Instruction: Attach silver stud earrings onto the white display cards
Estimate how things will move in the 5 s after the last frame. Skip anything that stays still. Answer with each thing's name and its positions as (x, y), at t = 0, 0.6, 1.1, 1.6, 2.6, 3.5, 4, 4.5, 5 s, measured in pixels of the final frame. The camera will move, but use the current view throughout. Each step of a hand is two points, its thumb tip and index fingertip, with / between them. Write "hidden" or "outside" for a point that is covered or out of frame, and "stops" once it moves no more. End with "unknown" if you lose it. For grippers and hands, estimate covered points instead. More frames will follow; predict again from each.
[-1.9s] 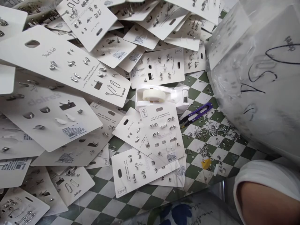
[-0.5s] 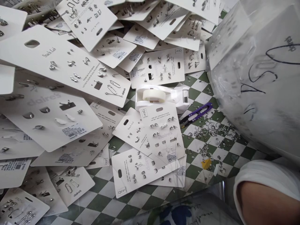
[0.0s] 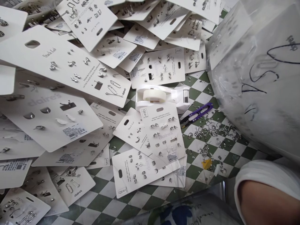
white tape dispenser: (162, 98) (160, 97) (161, 94) (161, 91) (165, 91) (165, 92) (164, 92) (161, 93) (162, 95)

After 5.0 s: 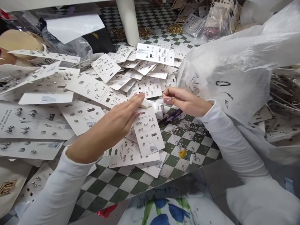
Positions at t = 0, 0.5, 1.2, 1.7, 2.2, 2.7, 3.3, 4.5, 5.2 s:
purple thread snips: (172, 116) (172, 116) (172, 116) (172, 116) (172, 116) (172, 116) (172, 116) (172, 116) (157, 103)
white card with silver earrings: (148, 131) (148, 131) (148, 131) (148, 131) (148, 131) (148, 131) (131, 135) (138, 143) (138, 143)
strip of clear tape: hidden hidden hidden hidden hidden (161, 107) (147, 112) hidden hidden
left hand: (143, 117)/(150, 95) (141, 116)/(151, 103) (140, 115)/(146, 100) (144, 118)/(154, 103) (144, 118)/(156, 104) (138, 121)/(131, 126) (125, 139)/(118, 143) (126, 120)/(129, 121) (99, 114)/(120, 117)
right hand: (163, 99)/(168, 104) (165, 103)/(166, 98) (162, 105)/(168, 101) (166, 106)/(172, 98) (166, 111)/(172, 103) (169, 101)/(172, 99) (155, 116)/(149, 107) (178, 114)/(171, 109) (156, 107)/(156, 116)

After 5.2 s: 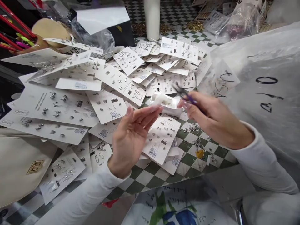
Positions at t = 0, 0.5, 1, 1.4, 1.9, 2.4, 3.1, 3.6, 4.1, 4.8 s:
purple thread snips: (187, 97) (169, 109) (167, 108) (167, 106) (167, 105) (177, 107) (197, 109) stops
white card with silver earrings: (161, 137) (161, 137) (161, 137) (161, 137) (161, 137) (161, 137) (161, 137) (155, 119) (150, 102) (120, 94)
strip of clear tape: hidden hidden hidden hidden hidden hidden (184, 101) (180, 102) (177, 78) hidden
left hand: (130, 103)/(151, 108) (132, 107)/(149, 109) (135, 107)/(152, 111) (136, 108)/(153, 112) (136, 109)/(153, 112) (138, 109)/(162, 114) (166, 131)/(154, 116) unknown
right hand: (186, 102)/(183, 111) (174, 108)/(173, 123) (172, 109)/(174, 122) (172, 108)/(174, 122) (174, 105)/(176, 119) (197, 109)/(194, 110) (189, 97)/(188, 97) (189, 101)/(194, 89) (169, 121)/(181, 85) (164, 139)/(150, 111)

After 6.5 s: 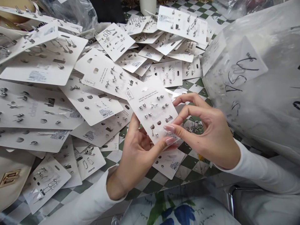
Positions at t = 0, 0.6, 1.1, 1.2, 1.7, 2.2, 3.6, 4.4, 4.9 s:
white card with silver earrings: (153, 109) (158, 110) (157, 107) (156, 107) (152, 113) (153, 112) (150, 106) (109, 81) (169, 110)
left hand: (174, 134)/(153, 105) (174, 133)/(155, 111) (161, 129)/(157, 118) (153, 126)/(155, 120) (152, 126)/(156, 120) (164, 131)/(155, 122) (161, 135)/(152, 126) (138, 117)/(123, 110) (158, 120)/(168, 117)
right hand: (166, 126)/(175, 130) (165, 130)/(180, 132) (168, 125)/(181, 134) (168, 125)/(181, 134) (166, 127)/(176, 135) (166, 127)/(177, 134) (164, 135)/(175, 113) (190, 93)/(190, 91) (177, 101)/(182, 100)

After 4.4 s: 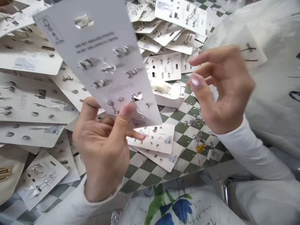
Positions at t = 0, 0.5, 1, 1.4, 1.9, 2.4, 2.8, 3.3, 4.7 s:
white card with silver earrings: (105, 66) (168, 101) (163, 100) (160, 100) (159, 100) (118, 60) (119, 77) (135, 93) (170, 139)
left hand: (137, 107)/(121, 100) (157, 112)/(168, 109) (152, 111)/(144, 124) (152, 109)/(156, 106) (151, 110)/(153, 112) (134, 85)/(131, 80) (137, 92)/(130, 90) (150, 107)/(146, 106) (184, 146)/(192, 121)
right hand: (191, 82)/(190, 80) (176, 94)/(181, 93) (184, 88)/(187, 93) (190, 91)/(191, 87) (192, 95)/(197, 79) (193, 99)/(197, 85) (195, 100)/(197, 88) (194, 100)/(198, 88) (189, 125)/(198, 124)

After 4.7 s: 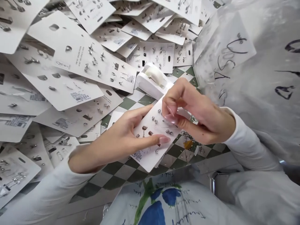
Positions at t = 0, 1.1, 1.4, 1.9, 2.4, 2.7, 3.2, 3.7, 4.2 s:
white card with silver earrings: (155, 134) (155, 141) (154, 143) (155, 142) (157, 140) (156, 140) (158, 140) (161, 130) (162, 130)
left hand: (168, 142)/(178, 116) (172, 133)/(176, 130) (167, 121)/(175, 125) (163, 116)/(169, 120) (168, 122)/(176, 124) (159, 116)/(167, 125) (176, 134)/(175, 137) (171, 124)/(171, 125) (171, 129)/(171, 131)
right hand: (173, 120)/(180, 118) (174, 122)/(181, 122) (173, 122)/(181, 120) (170, 120)/(178, 119) (174, 119)/(185, 120) (174, 119)/(178, 124) (173, 123)/(177, 125) (173, 97)/(178, 101) (170, 117)/(176, 121)

